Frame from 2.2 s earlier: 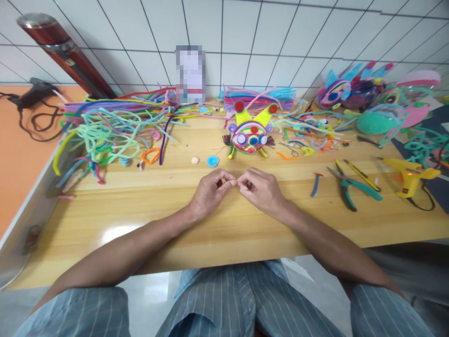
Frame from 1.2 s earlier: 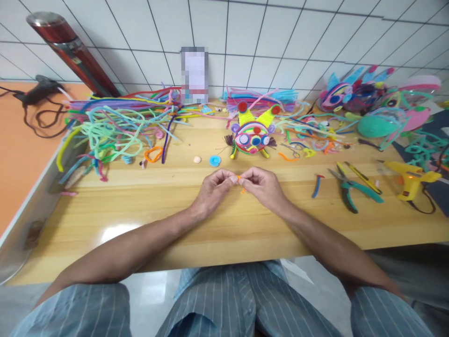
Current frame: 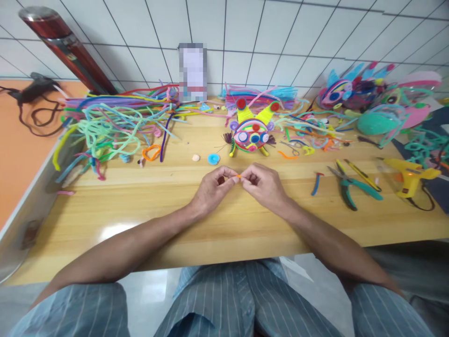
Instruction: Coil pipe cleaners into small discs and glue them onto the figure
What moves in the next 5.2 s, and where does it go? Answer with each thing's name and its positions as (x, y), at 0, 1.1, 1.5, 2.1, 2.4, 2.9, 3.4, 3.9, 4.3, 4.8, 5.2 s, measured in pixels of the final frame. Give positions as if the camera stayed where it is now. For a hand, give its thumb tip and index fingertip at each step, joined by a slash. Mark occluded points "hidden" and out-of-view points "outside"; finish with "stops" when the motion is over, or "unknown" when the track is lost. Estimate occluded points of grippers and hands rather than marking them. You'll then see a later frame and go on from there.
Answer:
right hand: (241, 179)/(243, 183) (235, 177)/(239, 179) (239, 178)/(240, 183) (237, 178)/(240, 180) (236, 177)/(239, 179) (236, 177)/(237, 180) (237, 176)/(238, 179) (238, 175)/(237, 178) (238, 176)/(234, 172) (239, 177)/(236, 173) (238, 177)/(235, 176)

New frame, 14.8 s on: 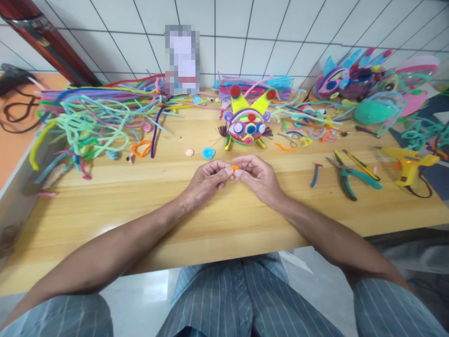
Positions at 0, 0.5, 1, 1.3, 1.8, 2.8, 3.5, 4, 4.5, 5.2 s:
orange pipe cleaner coil: (235, 168) (234, 170) (233, 171) (235, 172) (235, 171) (233, 174) (202, 162) (180, 154) stops
left hand: (236, 169)/(232, 174) (235, 169)/(233, 173) (234, 170)/(229, 176) (225, 170)/(228, 170) (233, 175)/(236, 166) (232, 178)/(232, 168) (203, 172)/(204, 174) (174, 157)/(174, 152) (182, 169)/(183, 155) (184, 179)/(191, 154)
right hand: (234, 172)/(234, 166) (234, 169)/(235, 168) (232, 171)/(232, 169) (240, 167)/(234, 167) (264, 163)/(262, 163) (266, 183)/(262, 184) (251, 186)/(250, 190) unknown

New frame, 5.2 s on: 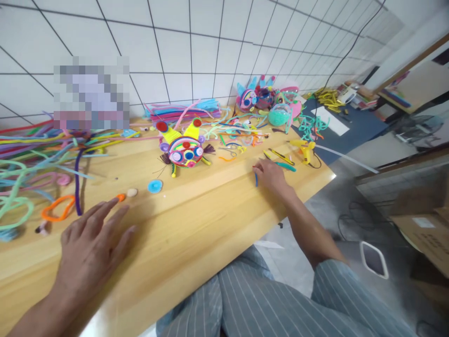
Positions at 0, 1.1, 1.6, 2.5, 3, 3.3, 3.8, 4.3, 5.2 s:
short lilac pipe cleaner: hidden hidden hidden hidden hidden hidden (267, 103) (204, 208) (214, 195)
left hand: (130, 226)/(126, 203) (215, 222)/(221, 214) (215, 220)/(220, 213) (215, 221)/(219, 213) (215, 222)/(220, 213) (214, 222)/(219, 214) (214, 219)/(220, 214) (203, 208)/(201, 223) (202, 201)/(199, 218)
right hand: (257, 168)/(256, 168) (265, 136)/(260, 137) (264, 123)/(260, 124) (260, 117)/(258, 115) (261, 123)/(258, 125) (254, 116)/(253, 116) (264, 105)/(266, 110) (206, 208)/(206, 209) (236, 182)/(235, 181)

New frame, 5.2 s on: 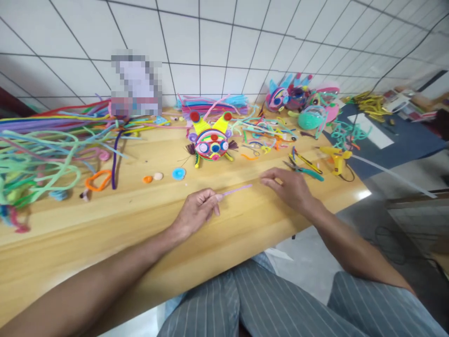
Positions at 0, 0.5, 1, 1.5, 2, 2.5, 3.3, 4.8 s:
short lilac pipe cleaner: (236, 190) (222, 192) (230, 195) (233, 197) (226, 201) (220, 199) (220, 191) (219, 194)
left hand: (223, 194)/(218, 210) (217, 189)/(218, 203) (228, 200)/(219, 212) (229, 216)/(218, 224) (225, 205)/(221, 210) (215, 201)/(217, 205) (218, 193)/(214, 196) (215, 194)/(215, 199)
right hand: (260, 180)/(258, 180) (230, 190)/(226, 194) (234, 195)/(230, 186) (240, 195)/(240, 201) (228, 198)/(229, 200) (222, 196)/(224, 200) (224, 189)/(225, 192) (225, 193)/(225, 196)

